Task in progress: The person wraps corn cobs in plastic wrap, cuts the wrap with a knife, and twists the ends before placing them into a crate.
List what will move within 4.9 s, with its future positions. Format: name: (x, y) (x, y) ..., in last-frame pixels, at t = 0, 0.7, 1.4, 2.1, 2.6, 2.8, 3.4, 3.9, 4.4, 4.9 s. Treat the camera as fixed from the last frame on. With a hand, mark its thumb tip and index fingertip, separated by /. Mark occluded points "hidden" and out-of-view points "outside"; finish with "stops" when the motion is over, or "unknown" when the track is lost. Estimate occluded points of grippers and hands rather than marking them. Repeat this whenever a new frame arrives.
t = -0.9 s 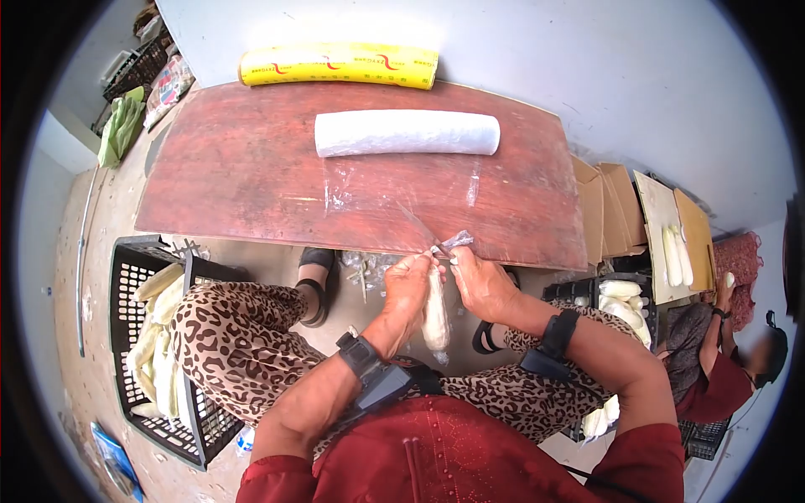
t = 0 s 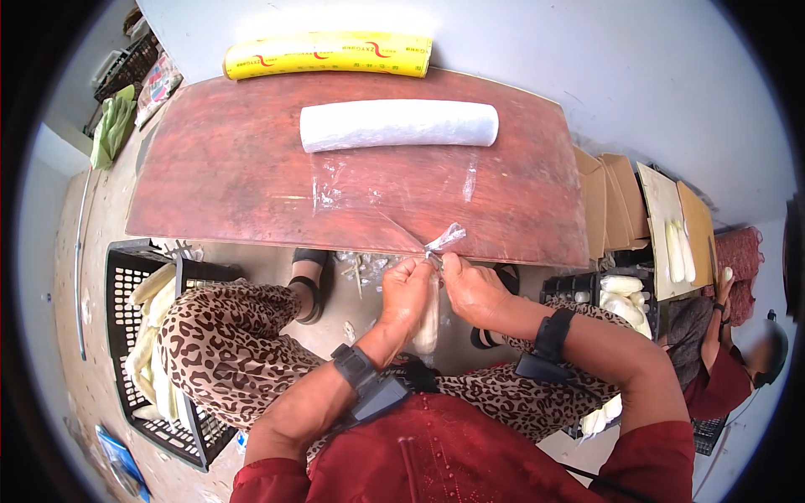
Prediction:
plastic-wrapped corn cob: (428, 314) (412, 318) (427, 319) (440, 319) (449, 317) (438, 318) (445, 322) (443, 303) (441, 283) (443, 276)
pointed knife: (435, 260) (442, 234) (453, 192) (460, 193) (456, 186) (447, 191) (460, 186) (453, 182) stops
crumpled scrap of plastic wrap: (448, 236) (441, 235) (473, 231) (479, 225) (475, 214) (470, 221) (479, 226) (477, 217) stops
left hand: (427, 258)/(436, 268) (412, 255)/(418, 260) (423, 245)/(435, 248) (436, 248)/(449, 256) (453, 251)/(467, 256) (445, 254)/(455, 260) (441, 258)/(462, 254) (450, 292)/(466, 263) (452, 281)/(454, 246) (447, 271)/(451, 243)
right hand: (451, 282)/(453, 266) (467, 246)/(455, 233) (452, 240)/(436, 228) (449, 240)/(456, 250) (453, 221)/(462, 232) (449, 227)/(459, 238) (445, 235)/(446, 246) (448, 226)/(462, 234) (445, 224)/(456, 234) (440, 227)/(447, 232)

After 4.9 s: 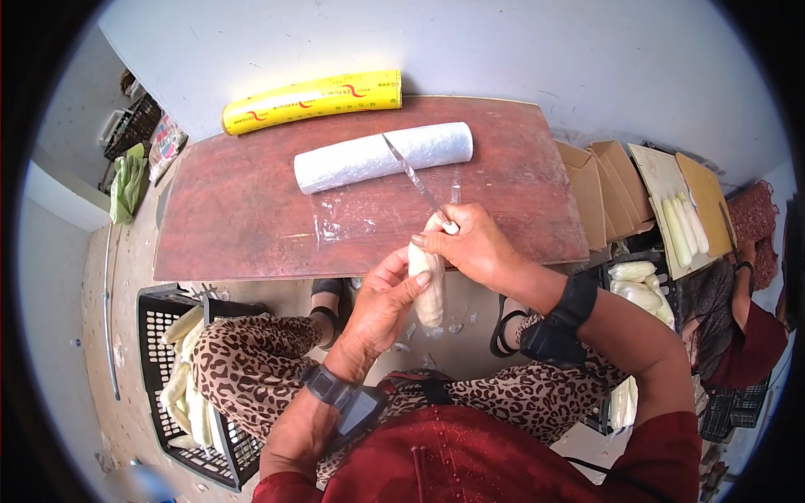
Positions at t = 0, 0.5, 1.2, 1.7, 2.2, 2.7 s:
plastic-wrapped corn cob: (428, 282) (429, 292) (380, 255) (393, 249) (425, 270) (412, 299)
pointed knife: (425, 194) (407, 256) (452, 220) (456, 210) (441, 207) (430, 223)
crumpled scrap of plastic wrap: (450, 228) (443, 261) (472, 246) (473, 239) (473, 240) (463, 257)
left hand: (427, 275)/(431, 251) (397, 256)/(415, 241) (325, 230)/(338, 227) (334, 236)/(358, 232) (440, 312)/(431, 271) (443, 311)/(438, 276)
right hand: (420, 239)/(428, 243) (420, 262)/(405, 243) (434, 255)/(431, 252) (441, 256)/(436, 234) (448, 252)/(447, 256) (433, 279)/(440, 280)

